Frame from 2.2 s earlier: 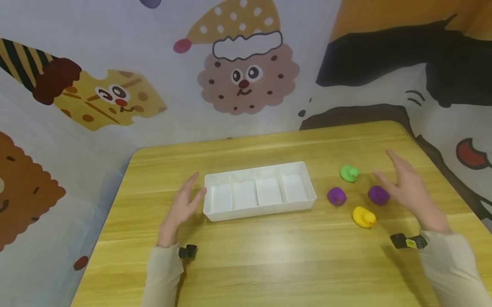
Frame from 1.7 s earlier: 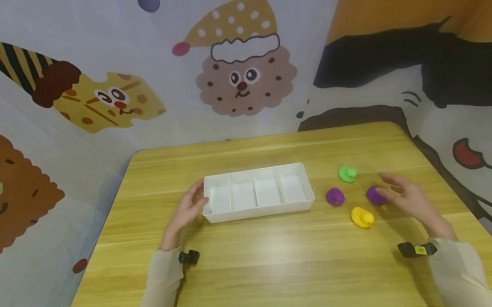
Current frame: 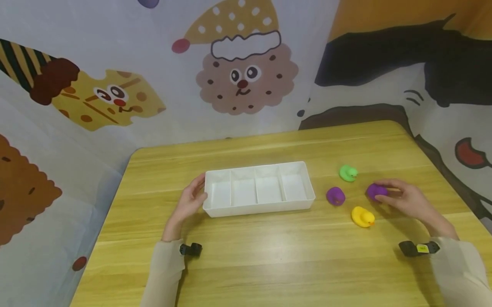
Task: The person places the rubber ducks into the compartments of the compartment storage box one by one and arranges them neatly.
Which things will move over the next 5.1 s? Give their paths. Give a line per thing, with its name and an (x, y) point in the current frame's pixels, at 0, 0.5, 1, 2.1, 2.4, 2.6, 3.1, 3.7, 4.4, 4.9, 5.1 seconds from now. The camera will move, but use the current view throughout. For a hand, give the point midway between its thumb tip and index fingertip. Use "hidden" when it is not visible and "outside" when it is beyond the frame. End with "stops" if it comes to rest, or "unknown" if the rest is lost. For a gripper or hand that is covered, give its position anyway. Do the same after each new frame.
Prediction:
purple rubber duck: (377, 193) (378, 187) (376, 181) (352, 165) (344, 163) (340, 161) (324, 157) (306, 156) (273, 156) (246, 161) (236, 164)
right hand: (380, 191) (381, 186) (378, 181) (353, 164) (346, 161) (341, 160) (325, 156) (306, 154) (273, 155) (244, 162) (233, 164)

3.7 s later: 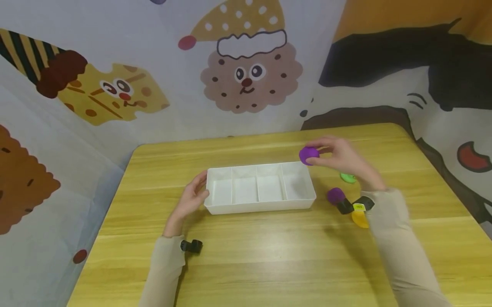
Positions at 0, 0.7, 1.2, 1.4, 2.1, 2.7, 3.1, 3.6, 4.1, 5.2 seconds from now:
purple rubber duck: (309, 155) (276, 154) (249, 158) (239, 160) (218, 175) (218, 184) (218, 190) stops
right hand: (309, 153) (275, 153) (247, 159) (236, 160) (215, 175) (215, 188) (216, 195) (217, 195) (215, 182) (241, 158)

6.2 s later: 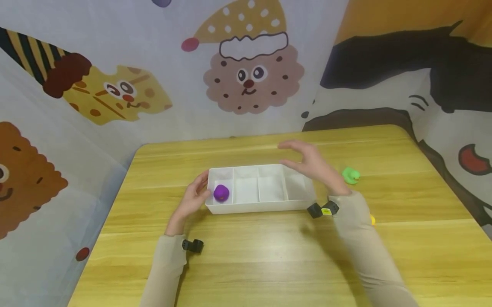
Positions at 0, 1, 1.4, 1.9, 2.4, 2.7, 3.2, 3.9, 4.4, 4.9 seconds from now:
green rubber duck: (351, 176) (351, 176) (351, 176) (350, 176) (350, 176) (351, 174) (351, 167) (348, 158) (336, 153) (320, 151)
right hand: (282, 154) (340, 161) (350, 167) (352, 172) (352, 172) (353, 170) (355, 164) (351, 156) (339, 151) (323, 148)

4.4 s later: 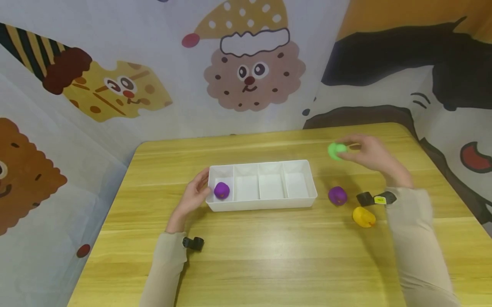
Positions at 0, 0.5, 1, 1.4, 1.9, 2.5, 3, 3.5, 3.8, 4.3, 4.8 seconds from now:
green rubber duck: (337, 151) (321, 148) (302, 150) (286, 154) (267, 160) (249, 174) (246, 182) (245, 187) stops
right hand: (340, 149) (324, 146) (304, 147) (288, 153) (267, 160) (248, 175) (242, 184) (242, 191) (245, 191) (240, 184) (245, 172)

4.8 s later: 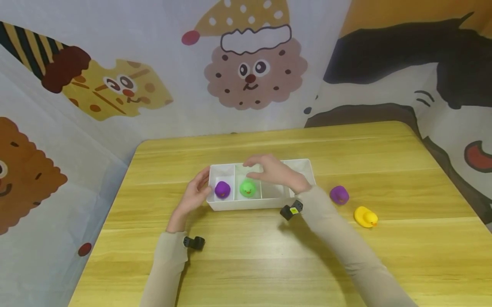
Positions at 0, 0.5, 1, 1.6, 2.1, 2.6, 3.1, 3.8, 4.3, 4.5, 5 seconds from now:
purple rubber duck: (339, 195) (339, 195) (339, 195) (339, 195) (339, 195) (339, 195) (339, 195) (340, 194) (343, 190) (345, 186) (347, 177)
right hand: (246, 171) (260, 166) (277, 162) (303, 159) (322, 164) (332, 177) (338, 189) (339, 193) (343, 187) (344, 184) (347, 174)

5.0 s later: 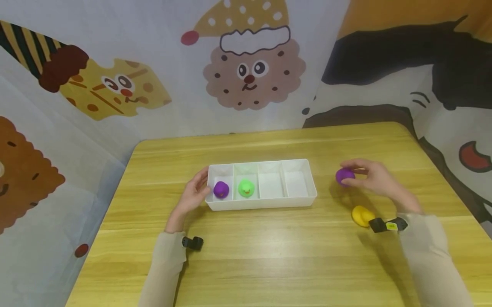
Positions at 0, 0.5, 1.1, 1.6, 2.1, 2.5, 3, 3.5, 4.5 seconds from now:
purple rubber duck: (345, 177) (344, 167) (334, 159) (318, 155) (304, 157) (292, 159) (278, 166) (273, 174) (269, 183)
right hand: (345, 174) (344, 165) (334, 157) (317, 153) (303, 154) (292, 157) (276, 166) (269, 174) (265, 189)

